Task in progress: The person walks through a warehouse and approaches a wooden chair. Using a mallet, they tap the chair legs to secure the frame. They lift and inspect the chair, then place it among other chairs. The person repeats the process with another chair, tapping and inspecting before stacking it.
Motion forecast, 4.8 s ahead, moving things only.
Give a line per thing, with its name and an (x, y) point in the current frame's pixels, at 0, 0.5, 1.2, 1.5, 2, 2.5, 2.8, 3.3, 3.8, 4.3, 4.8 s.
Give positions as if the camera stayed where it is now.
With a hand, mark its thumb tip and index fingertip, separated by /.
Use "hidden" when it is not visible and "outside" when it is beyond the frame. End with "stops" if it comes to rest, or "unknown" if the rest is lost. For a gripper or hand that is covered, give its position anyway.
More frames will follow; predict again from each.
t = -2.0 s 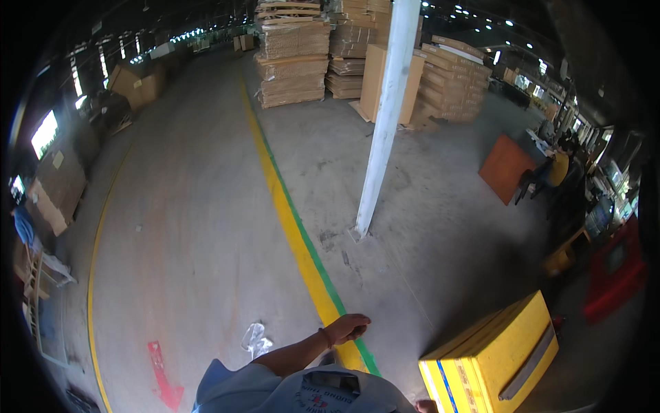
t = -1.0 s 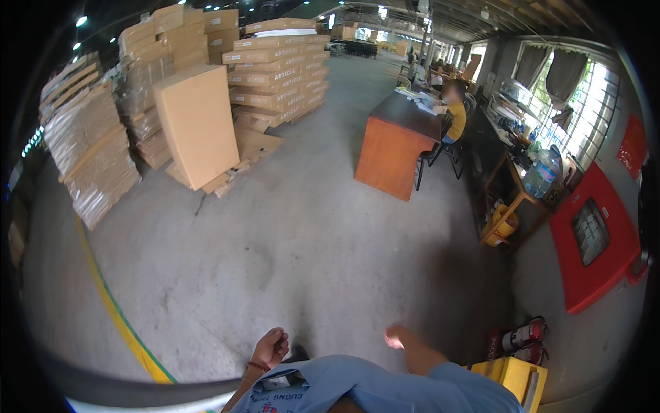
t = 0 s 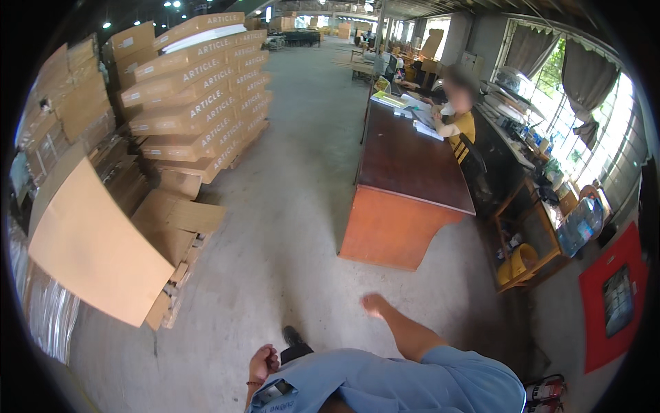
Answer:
left hand: (267, 346)/(270, 343) (253, 216)/(256, 214) (269, 149)/(272, 149) (279, 123)/(281, 123) (302, 113)/(304, 113) (309, 107)/(312, 107) stops
right hand: (368, 311)/(369, 313) (358, 300)/(359, 303) (332, 186)/(333, 188) (333, 189)/(333, 190) (345, 157)/(345, 160) (336, 161)/(335, 164) (338, 160)/(338, 163) (335, 146)/(334, 148) (344, 150)/(348, 154) (345, 147)/(349, 151) (348, 158)/(349, 161)

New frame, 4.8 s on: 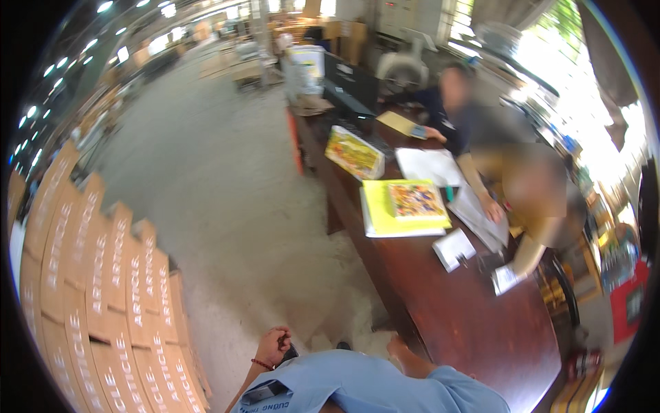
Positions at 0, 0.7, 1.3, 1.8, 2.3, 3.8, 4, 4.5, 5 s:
left hand: (282, 332)/(285, 328) (252, 305)/(256, 303) (216, 240)/(222, 241) (183, 183)/(188, 185) (174, 163)/(178, 163) (147, 113)/(147, 113) (144, 110)/(145, 110) (142, 105)/(143, 105) (138, 100)/(139, 100)
right hand: (391, 352)/(391, 349) (348, 302)/(344, 303) (311, 272)/(312, 277) (270, 184)/(271, 186) (241, 166)/(242, 168) (184, 118)/(184, 119) (179, 111)/(180, 112) (169, 101)/(170, 102) (168, 104)/(169, 105)

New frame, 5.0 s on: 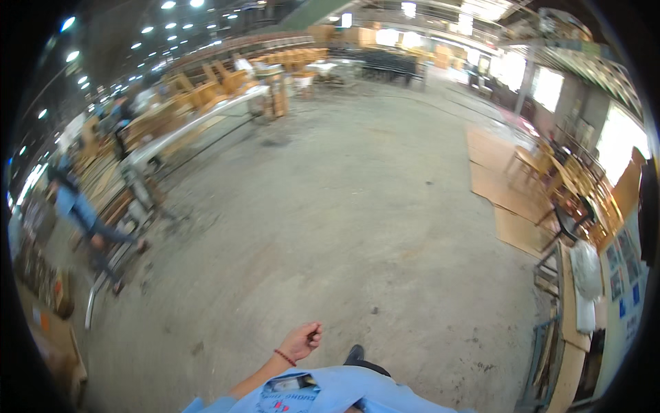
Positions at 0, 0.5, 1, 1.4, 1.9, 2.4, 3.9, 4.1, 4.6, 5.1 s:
left hand: (314, 323)/(318, 325) (310, 207)/(314, 210) (331, 143)/(333, 144) (327, 122)/(329, 122) (319, 99)/(321, 99) (316, 85)/(317, 86) (292, 68)/(292, 68) (289, 69)/(289, 69) (276, 71)/(276, 72) (282, 68)/(283, 69)
right hand: (412, 397)/(412, 400) (377, 206)/(379, 208) (399, 221)/(401, 227) (364, 113)/(364, 117) (372, 138)/(373, 141) (339, 92)/(339, 95) (292, 67)/(292, 68) (290, 69)/(290, 69) (301, 82)/(303, 84) (298, 66)/(300, 67)

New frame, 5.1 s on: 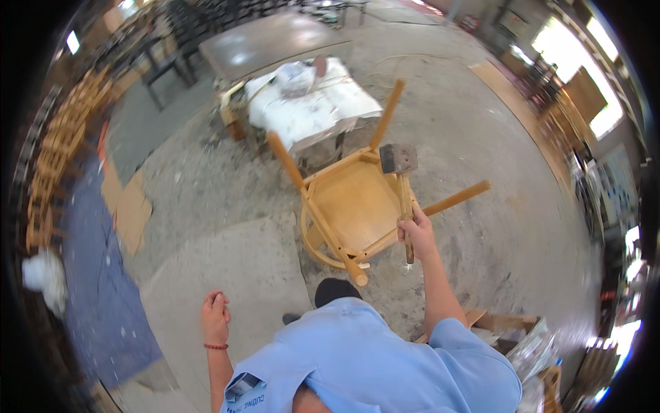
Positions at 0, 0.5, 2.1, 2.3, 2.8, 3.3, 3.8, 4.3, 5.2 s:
square-headed mallet with wooden handle: (403, 186) (433, 166) (410, 76) (408, 72) (404, 70) (451, 111) (495, 150) (524, 163) (496, 219)
left hand: (219, 296)/(222, 293) (320, 115)/(324, 117) (403, 89)/(408, 94) (404, 88)/(409, 92) (400, 90)/(408, 94) (415, 159)/(411, 161) (474, 196)/(468, 207) (487, 191)/(492, 195) (490, 185)/(491, 193)
right hand: (402, 216)/(399, 208) (405, 213)/(414, 201) (413, 108)/(427, 108) (413, 104)/(428, 101) (418, 106)/(431, 95) (432, 163)/(435, 170) (468, 197)/(477, 199) (491, 193)/(494, 200) (461, 251)/(455, 257)

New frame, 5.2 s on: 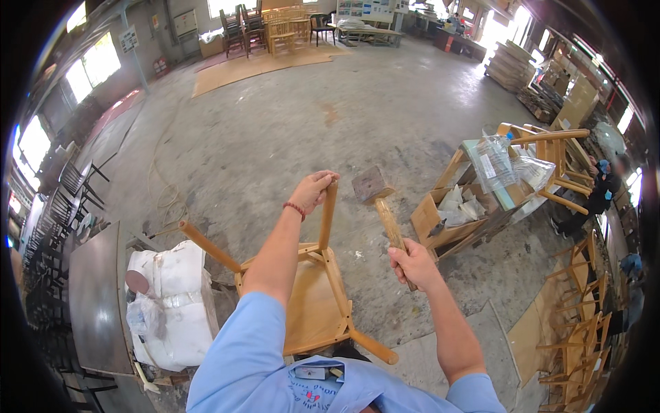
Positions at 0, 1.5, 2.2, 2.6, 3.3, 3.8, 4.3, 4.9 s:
square-headed mallet with wooden handle: (384, 210) (381, 201) (496, 302) (447, 330) (405, 376) (467, 372) (433, 382) (422, 377)
left hand: (331, 174)/(339, 176) (337, 199)/(331, 188) (393, 285)/(401, 277) (425, 374)/(439, 357) (416, 393)/(411, 399) (394, 333)/(397, 329) (394, 341)/(399, 341) (396, 337)/(402, 335)
right hand: (392, 248)/(395, 255) (398, 222)/(394, 213) (459, 348)/(462, 346) (423, 381)/(435, 366) (417, 405)/(426, 396) (433, 410)/(439, 398) outside outside/(432, 396)

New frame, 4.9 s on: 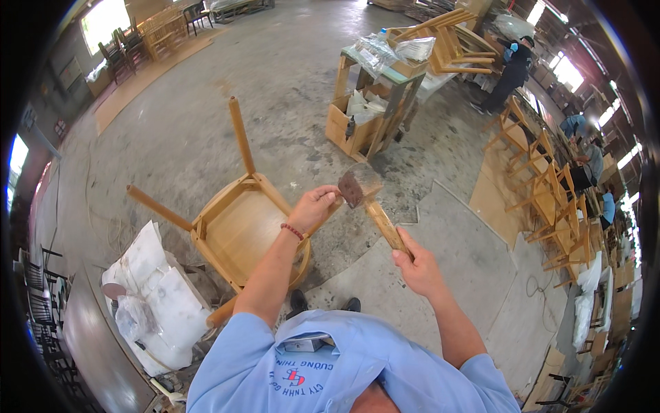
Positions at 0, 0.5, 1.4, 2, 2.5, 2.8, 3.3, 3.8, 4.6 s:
square-headed mallet with wooden handle: (374, 211) (372, 188) (365, 201) (379, 202) (373, 189) (355, 181) (394, 193) (391, 219) (376, 213)
left hand: (332, 191)/(338, 190) (324, 195)/(324, 195) (338, 200)/(337, 200) (330, 195)/(330, 196) (331, 195)/(331, 195) (332, 196)/(333, 196) (329, 192)/(334, 193) (336, 196)/(342, 199) (338, 200)/(344, 202)
right hand: (395, 253)/(400, 229) (407, 222)/(402, 205) (399, 243)/(393, 217) (392, 252)/(394, 230) (405, 229)/(402, 209) (403, 216)/(394, 191) (417, 239)/(413, 219) (406, 264)/(405, 245) (397, 258)/(402, 234)

